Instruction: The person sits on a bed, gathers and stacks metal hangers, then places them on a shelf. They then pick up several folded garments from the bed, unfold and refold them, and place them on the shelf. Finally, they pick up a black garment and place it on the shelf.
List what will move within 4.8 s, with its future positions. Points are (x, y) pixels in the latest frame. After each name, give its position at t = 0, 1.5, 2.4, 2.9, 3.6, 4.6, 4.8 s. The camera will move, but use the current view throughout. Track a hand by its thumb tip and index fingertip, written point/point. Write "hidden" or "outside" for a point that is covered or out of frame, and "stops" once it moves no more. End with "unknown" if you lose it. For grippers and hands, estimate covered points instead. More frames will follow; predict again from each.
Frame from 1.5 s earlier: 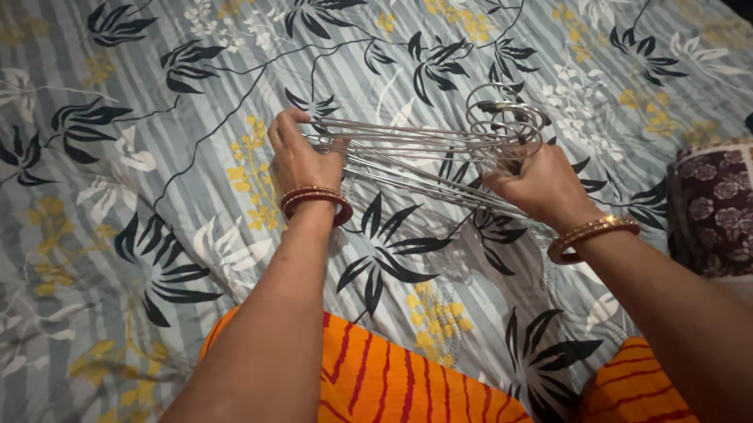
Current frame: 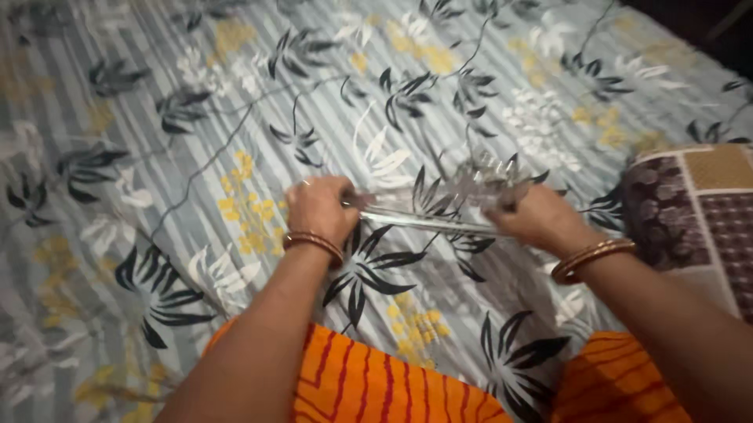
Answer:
bunch of metal hangers: (433, 204) outside hidden outside outside hidden hidden
left hand: (361, 200)/(348, 198) outside unknown
right hand: (484, 214)/(505, 220) outside unknown

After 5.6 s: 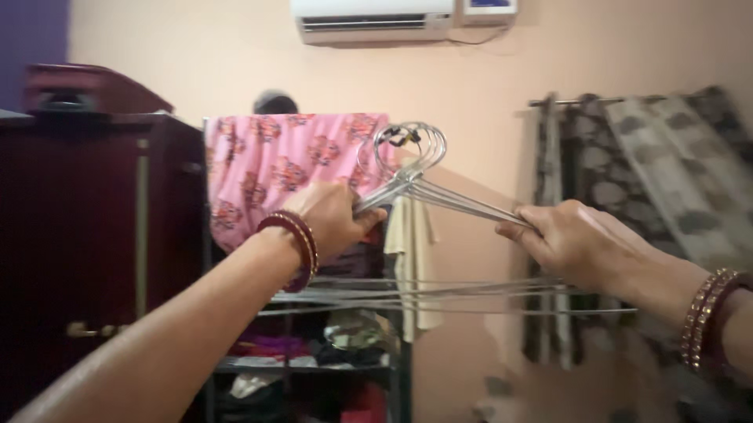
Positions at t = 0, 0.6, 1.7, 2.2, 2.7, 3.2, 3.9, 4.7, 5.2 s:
bunch of metal hangers: (412, 223) (348, 194) (282, 234) (291, 270) (308, 278) (328, 293) (349, 296) (359, 322) (345, 352)
olive green clothes in plastic bag: (356, 334) (356, 334) (356, 334) (356, 334) (356, 334) (356, 334) (356, 334) (356, 334) (394, 328)
left hand: (381, 215)/(347, 230) (312, 197)/(283, 203) (274, 238)/(266, 253) (270, 274)/(267, 289) (292, 278)/(289, 298) (317, 284)/(310, 301) (347, 289)/(339, 305) (350, 309)/(347, 312) (339, 344)/(325, 335)
right hand: (504, 230)/(526, 238) (403, 189)/(414, 198) (311, 212)/(313, 211) (311, 253)/(312, 254) (334, 270)/(334, 271) (358, 292)/(351, 286) (384, 304)/(379, 301) (392, 315)/(385, 314) (393, 331)/(396, 337)

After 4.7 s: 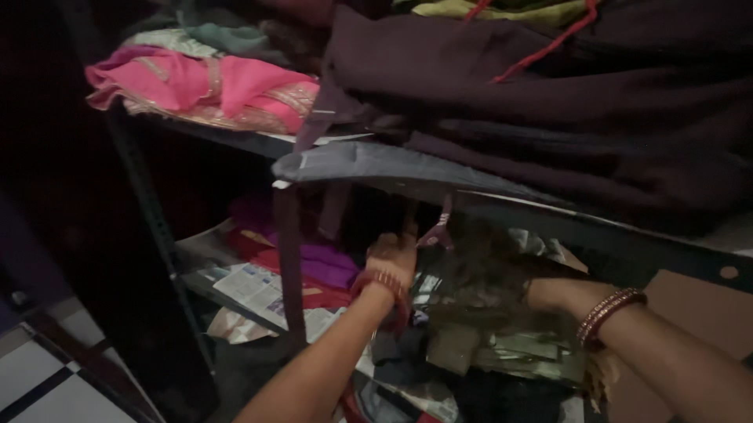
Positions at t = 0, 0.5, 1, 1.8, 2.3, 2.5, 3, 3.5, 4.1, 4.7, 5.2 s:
bunch of metal hangers: (424, 276) (387, 303) (372, 275) (360, 284) (363, 293) (358, 290) (369, 293) (376, 280) (377, 289) hidden hidden
olive green clothes in plastic bag: (506, 311) (502, 325) (503, 313) (509, 328) (501, 328) (489, 330) (472, 323) (430, 290) (428, 300) (424, 289) (434, 307)
left hand: (411, 242)/(407, 236) (380, 284)/(362, 252) (426, 302)/(411, 279) (393, 324)/(404, 303) (357, 285)/(308, 248) (349, 303)/(327, 303) (366, 270)/(359, 290) (375, 268)/(363, 270) (367, 264)/(365, 265) (354, 216)/(355, 220) (369, 290)/(374, 273)
right hand: (510, 302)/(496, 275) (488, 374)/(500, 344) (484, 322)/(467, 290) (516, 379)/(521, 358) (425, 337)/(461, 332) (417, 335)/(461, 329) (416, 311)/(434, 306) (381, 278)/(423, 277) (365, 299)/(394, 268) (373, 288)/(394, 263) (386, 300)/(398, 291)

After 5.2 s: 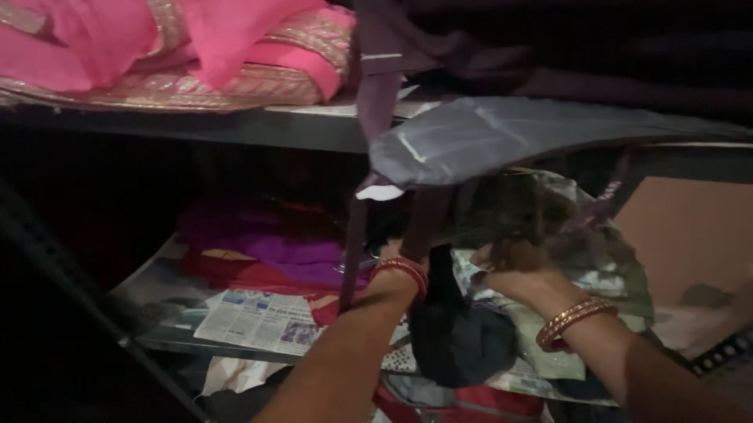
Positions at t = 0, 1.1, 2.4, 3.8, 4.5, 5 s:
olive green clothes in plastic bag: (547, 264) (606, 291) hidden hidden hidden hidden
left hand: (421, 279)/(411, 258) (412, 310)/(408, 280) unknown
right hand: (475, 281)/(475, 265) (449, 317)/(430, 301) unknown

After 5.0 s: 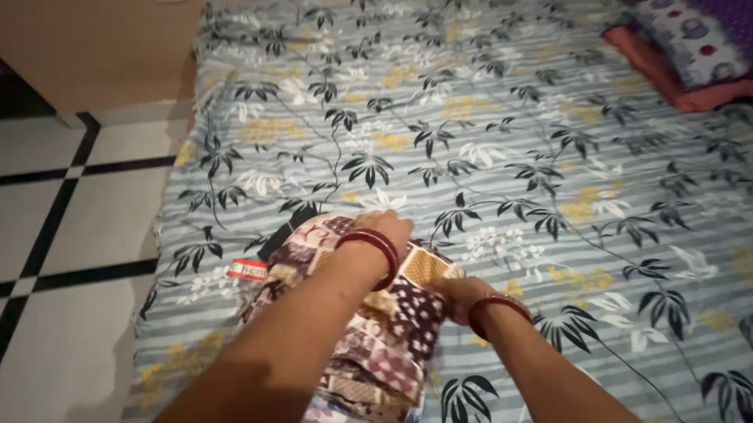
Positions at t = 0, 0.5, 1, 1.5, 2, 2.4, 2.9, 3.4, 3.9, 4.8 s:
maroon and cream patchwork cloth: (359, 315) (409, 304) hidden hidden hidden hidden hidden hidden hidden hidden
left hand: (397, 239)/(403, 229) (371, 254)/(414, 119) unknown
right hand: (430, 290)/(427, 286) (525, 210)/(494, 189) unknown

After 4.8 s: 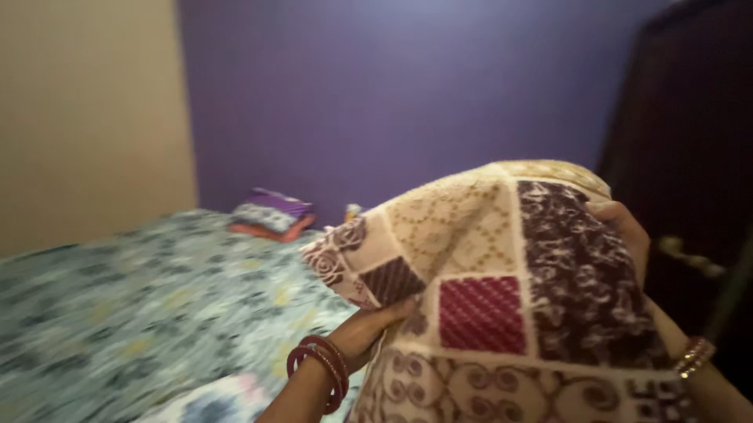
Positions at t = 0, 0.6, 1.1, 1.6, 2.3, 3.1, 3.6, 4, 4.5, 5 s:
maroon and cream patchwork cloth: (494, 305) (701, 272) outside outside hidden hidden hidden hidden hidden hidden
left hand: (408, 299)/(420, 305) (647, 193)/(658, 205) outside outside outside unknown
right hand: (592, 213)/(569, 220) outside outside outside unknown

